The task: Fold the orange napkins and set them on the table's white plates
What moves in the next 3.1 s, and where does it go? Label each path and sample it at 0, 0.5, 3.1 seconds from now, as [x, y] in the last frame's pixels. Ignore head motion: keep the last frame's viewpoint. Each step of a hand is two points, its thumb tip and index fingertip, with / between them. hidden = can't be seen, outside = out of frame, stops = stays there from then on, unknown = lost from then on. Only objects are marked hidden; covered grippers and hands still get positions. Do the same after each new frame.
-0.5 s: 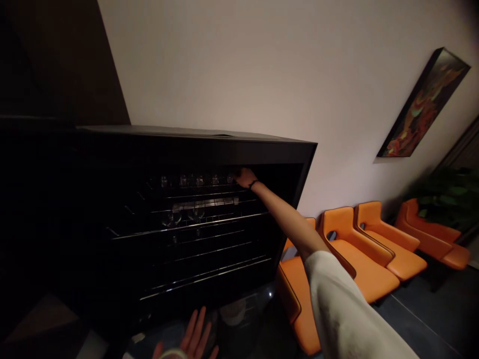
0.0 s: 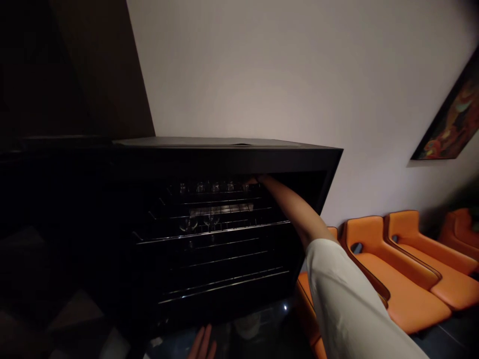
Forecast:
clear glass tumbler: [251, 189] [257, 195] outside
clear glass tumbler: [231, 186] [231, 186] [246, 276]

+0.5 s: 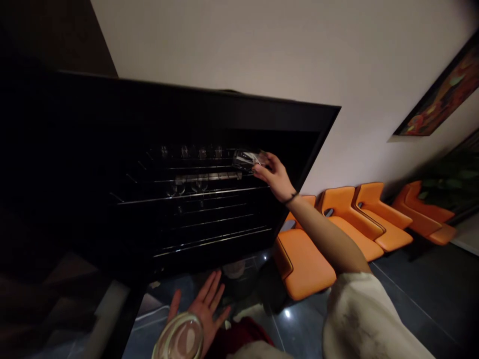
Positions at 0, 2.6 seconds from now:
clear glass tumbler: [180, 339] outside
clear glass tumbler: [248, 161] [232, 332]
clear glass tumbler: [219, 153] [235, 231]
left hand: [181, 291]/[214, 273] [188, 299]/[221, 282]
right hand: [256, 166]/[261, 154] [252, 231]/[227, 235]

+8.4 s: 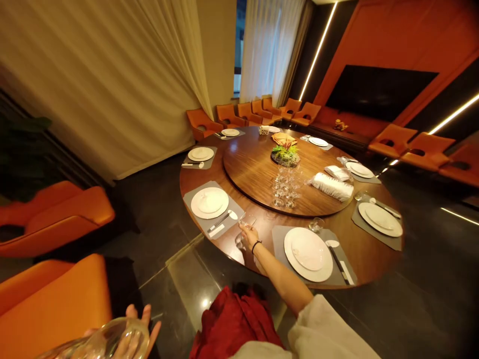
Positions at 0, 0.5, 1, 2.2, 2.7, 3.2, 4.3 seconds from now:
clear glass tumbler: hidden hidden [127, 169] [159, 126] [171, 118] [183, 115] [224, 110]
clear glass tumbler: hidden hidden [150, 160] [164, 125] [179, 120] [195, 117] [232, 128]
clear glass tumbler: hidden hidden [131, 151] [216, 157] stops
clear glass tumbler: [242, 240] [242, 213] [241, 194] stops

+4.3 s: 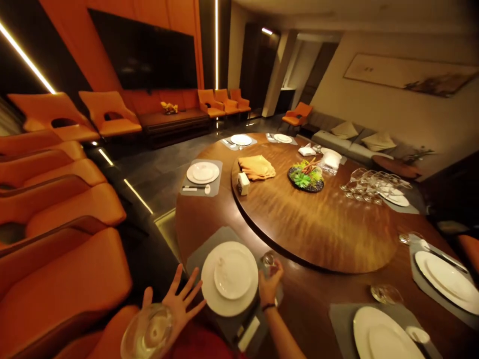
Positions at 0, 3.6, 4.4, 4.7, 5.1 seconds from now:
clear glass tumbler: [147, 334] [222, 184] stops
clear glass tumbler: [269, 263] [271, 249] stops
round wooden turntable: [308, 199] [277, 171] [279, 170] [279, 171] [282, 173]
stack of orange napkins: [256, 168] [256, 168] [256, 168] [256, 168] [304, 209]
left hand: [156, 286]/[182, 264] [231, 163]/[234, 167] [237, 156]/[240, 157] [241, 153]/[246, 150] [246, 153]/[251, 146]
right hand: [249, 268]/[260, 257] [251, 213]/[249, 216] [253, 204]/[256, 216] [264, 199]/[277, 197] [292, 212]/[297, 213]

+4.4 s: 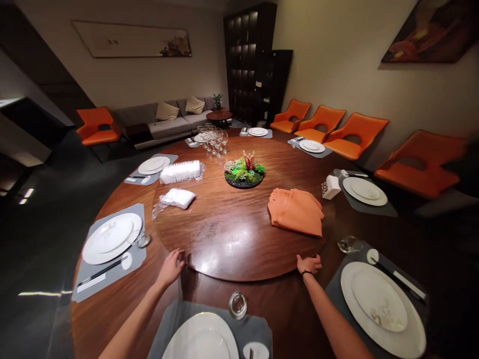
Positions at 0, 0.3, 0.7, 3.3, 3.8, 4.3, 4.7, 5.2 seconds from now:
stack of orange napkins: [296, 210] [296, 210] [301, 194] [286, 230] [291, 225] stops
small plastic pack of white towels: [177, 198] [177, 198] [177, 198] [211, 260] [295, 235] [316, 190] stops
large plastic pack of white towels: [181, 172] [181, 172] [181, 172] [181, 172] [181, 172] [181, 172] [239, 209] [243, 225]
left hand: [181, 261]/[183, 252] [173, 247]/[169, 234] [172, 235]/[161, 221] [213, 270]/[211, 261] [284, 280]/[273, 244] [210, 264]/[212, 246] [222, 231]/[207, 221] [213, 249]/[198, 236]
right hand: [294, 251]/[307, 251] [285, 233]/[289, 216] [296, 206]/[294, 201] [283, 264]/[278, 247] [301, 238]/[299, 230] [302, 203]/[312, 195] [256, 239]/[254, 233] [221, 229]/[215, 230]

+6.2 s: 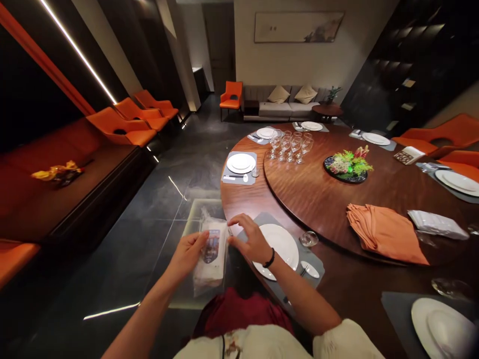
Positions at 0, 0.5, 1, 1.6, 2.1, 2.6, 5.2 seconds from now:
large plastic pack of white towels: [211, 254] [192, 242] [202, 222] [191, 214] [187, 214] [193, 214] [176, 200]
left hand: [209, 234]/[209, 250] [185, 234]/[189, 238] [202, 226]/[201, 236] [191, 207]/[185, 218] [181, 201]/[171, 210] [186, 214]/[184, 206] [170, 197]/[168, 192]
right hand: [227, 239]/[227, 225] [190, 237]/[189, 240] [201, 236]/[200, 238] [186, 214]/[189, 225] [194, 212]/[204, 226] [193, 216]/[201, 220] [230, 227]/[239, 220]

